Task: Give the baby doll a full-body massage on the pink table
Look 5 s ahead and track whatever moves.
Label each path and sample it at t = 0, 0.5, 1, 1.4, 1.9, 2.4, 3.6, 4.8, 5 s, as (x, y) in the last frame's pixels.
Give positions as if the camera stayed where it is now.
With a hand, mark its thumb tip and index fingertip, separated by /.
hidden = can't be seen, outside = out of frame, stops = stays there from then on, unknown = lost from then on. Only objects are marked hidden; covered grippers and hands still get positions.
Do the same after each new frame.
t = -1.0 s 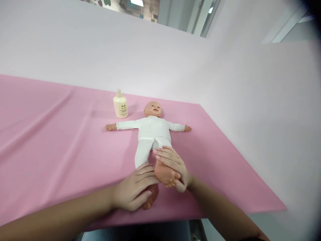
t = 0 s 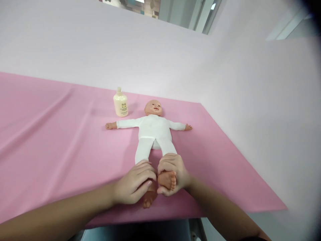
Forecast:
left hand: (152, 182)/(156, 185) (152, 182)/(157, 186) (154, 185)/(158, 191) (153, 187)/(161, 189) (152, 186)/(159, 190) (149, 188)/(151, 195) (154, 195)/(154, 200) (151, 180)/(154, 189) (151, 168)/(155, 173)
right hand: (155, 194)/(160, 176) (160, 189)/(160, 179) (165, 192)/(159, 189) (158, 197)/(158, 185) (159, 184)/(153, 183) (153, 193)/(157, 193) (151, 188)/(163, 201) (151, 174)/(156, 189) (161, 152)/(159, 166)

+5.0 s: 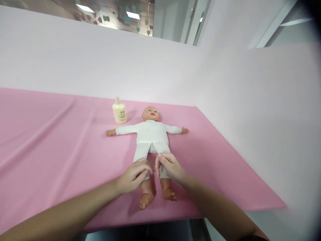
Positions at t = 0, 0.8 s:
left hand: (147, 170)/(152, 175) (147, 112)/(146, 110)
right hand: (157, 154)/(156, 168) (161, 148)/(167, 137)

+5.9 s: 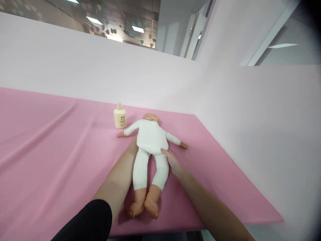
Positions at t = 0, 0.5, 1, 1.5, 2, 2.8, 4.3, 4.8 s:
baby doll in white onesie: (151, 146) (152, 149) (147, 151) (149, 151) (150, 154) (148, 153) stops
right hand: (161, 149)/(157, 144) (161, 150)/(169, 138) (154, 159)/(158, 143) (158, 162)/(157, 143) (161, 160)/(157, 141) (159, 149)/(155, 141) (145, 144)/(144, 147) (154, 133)/(156, 122)

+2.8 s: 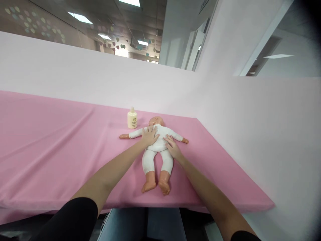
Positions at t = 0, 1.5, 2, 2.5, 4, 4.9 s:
left hand: (159, 134)/(156, 126) (162, 131)/(165, 131) (161, 134)/(161, 127) (162, 141)/(166, 140) (155, 131)/(153, 125) (148, 129)/(145, 129)
right hand: (166, 144)/(163, 138) (154, 140)/(153, 143) (161, 131)/(163, 122) (156, 133)/(151, 132) (159, 133)/(158, 133) (169, 133)/(170, 131)

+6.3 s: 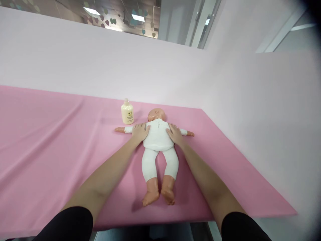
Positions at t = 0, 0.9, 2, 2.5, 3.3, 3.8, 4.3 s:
left hand: (149, 126)/(146, 124) (159, 145)/(160, 141) unknown
right hand: (168, 129)/(169, 124) (160, 142)/(158, 139) unknown

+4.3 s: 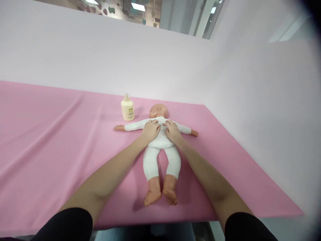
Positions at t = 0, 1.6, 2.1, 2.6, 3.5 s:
right hand: (168, 129)/(163, 125) (167, 143)/(164, 142) (169, 139)/(165, 138) (169, 134)/(164, 136) (166, 129)/(164, 128)

